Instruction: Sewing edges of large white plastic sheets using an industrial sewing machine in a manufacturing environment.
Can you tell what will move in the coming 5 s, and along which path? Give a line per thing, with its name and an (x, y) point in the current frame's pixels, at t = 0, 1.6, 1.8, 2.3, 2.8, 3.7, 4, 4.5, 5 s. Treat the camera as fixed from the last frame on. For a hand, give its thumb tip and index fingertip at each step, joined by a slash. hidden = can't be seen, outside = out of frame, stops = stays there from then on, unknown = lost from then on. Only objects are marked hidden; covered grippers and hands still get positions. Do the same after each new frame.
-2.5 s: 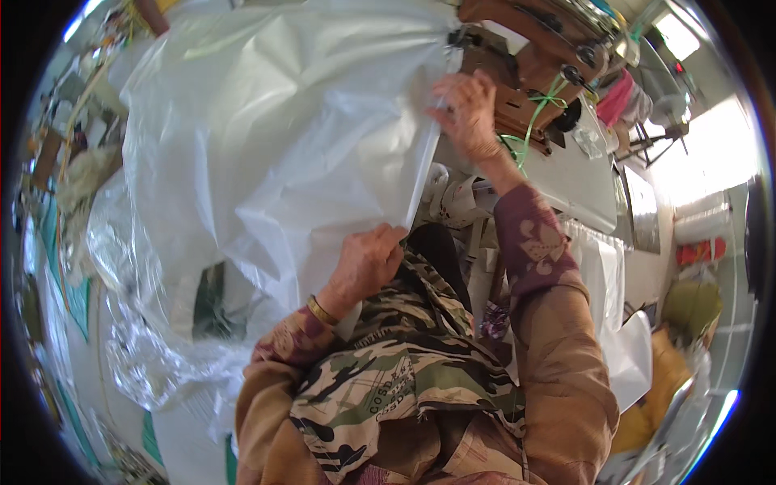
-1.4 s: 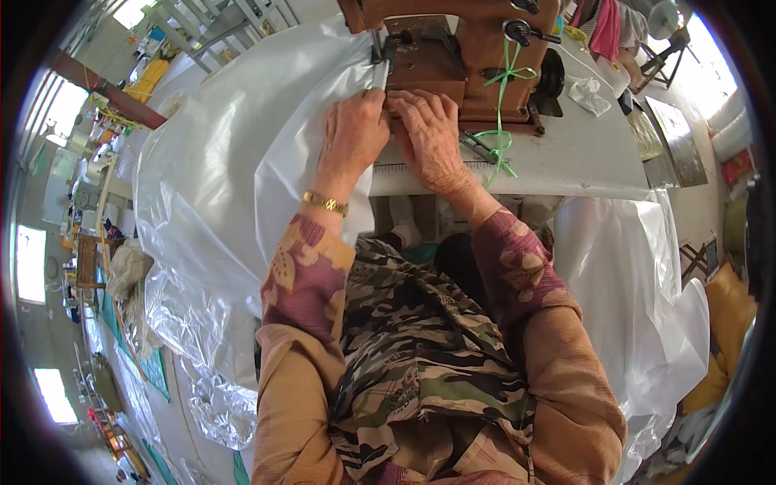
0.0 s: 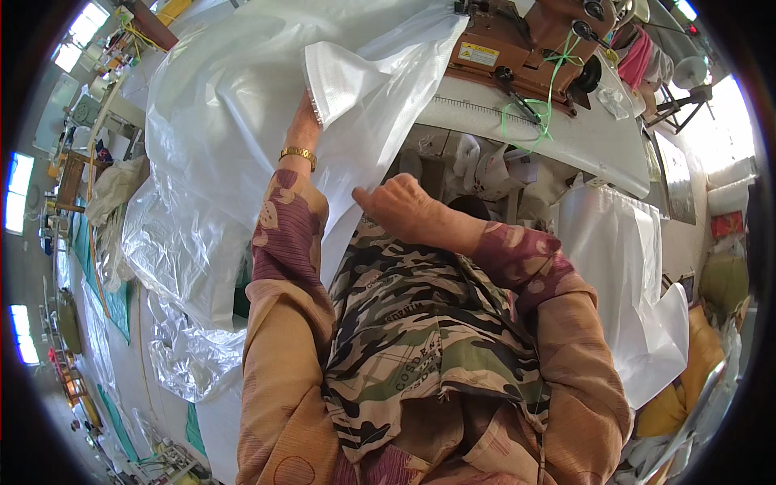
large white plastic sheet: (273, 127) (352, 93) (351, 91) (341, 108) (334, 111) (330, 129) (338, 134) stops
left hand: (345, 88)/(346, 85) (400, 127)/(405, 115) (365, 95)/(357, 103) (356, 94)/(345, 98) (339, 111)/(334, 108) (402, 150)/(387, 157) (402, 149)/(382, 162) (389, 153)/(374, 153) (410, 169)/(411, 166)
right hand: (380, 210)/(375, 200) (435, 122)/(438, 105) (426, 92)/(418, 87) (423, 99)/(418, 77) (427, 144)/(437, 141) (398, 191)/(397, 191) (396, 223)/(417, 224) (396, 226)/(414, 230) (391, 235)/(408, 237)

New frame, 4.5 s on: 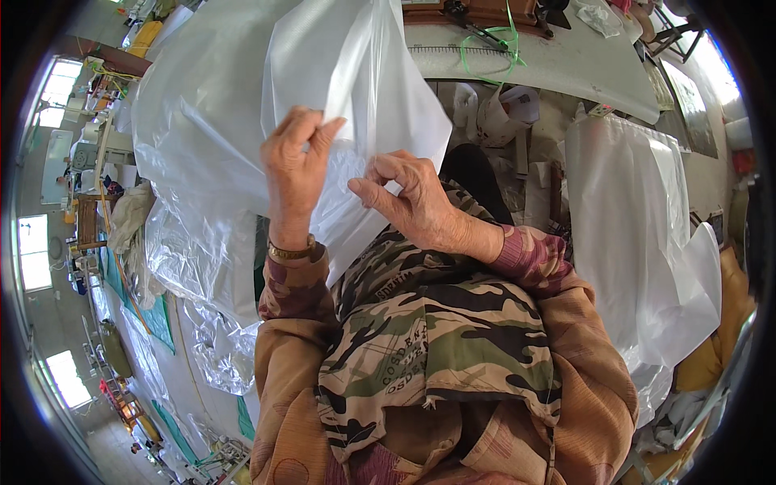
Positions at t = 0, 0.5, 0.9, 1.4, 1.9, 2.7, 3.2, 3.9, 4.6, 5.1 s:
large white plastic sheet: (276, 115) (282, 115) (282, 115) (273, 125) (264, 121) (272, 84) (263, 95) (265, 134) (270, 154) (267, 152)
left hand: (332, 119)/(316, 124) (363, 129)/(367, 126) (366, 124)/(362, 131) (355, 122)/(345, 140) (353, 125)/(353, 142) (266, 64)/(254, 74) (358, 142)/(348, 151) (380, 143)/(382, 148) (392, 160)/(377, 145) (370, 147)/(357, 127)
right hand: (351, 191)/(375, 191) (359, 201)/(378, 199) (365, 205)/(379, 198) (416, 224)/(414, 216) (356, 230)/(362, 220) (280, 112)/(294, 89) (329, 154)/(329, 147) (379, 124)/(376, 119) (395, 135)/(390, 132) (384, 130)/(369, 126)

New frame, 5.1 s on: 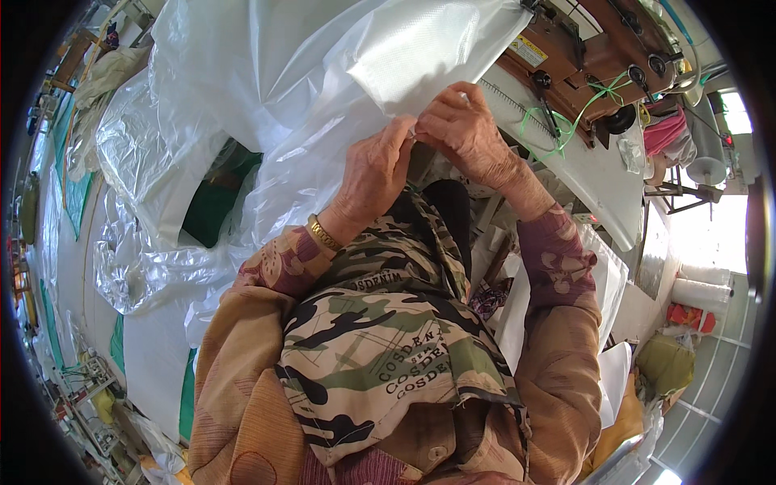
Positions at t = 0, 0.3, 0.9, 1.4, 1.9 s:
large white plastic sheet: (309, 85) (305, 80) (312, 68) (372, 6) outside
left hand: (409, 144)/(414, 120) (412, 141)/(419, 119) (411, 140)/(427, 126) (426, 136)/(438, 125) (475, 63)/(486, 57)
right hand: (426, 136)/(419, 125) (427, 111)/(429, 102) (467, 76)/(480, 63) (481, 49)/(491, 40) (501, 37)/(506, 27)

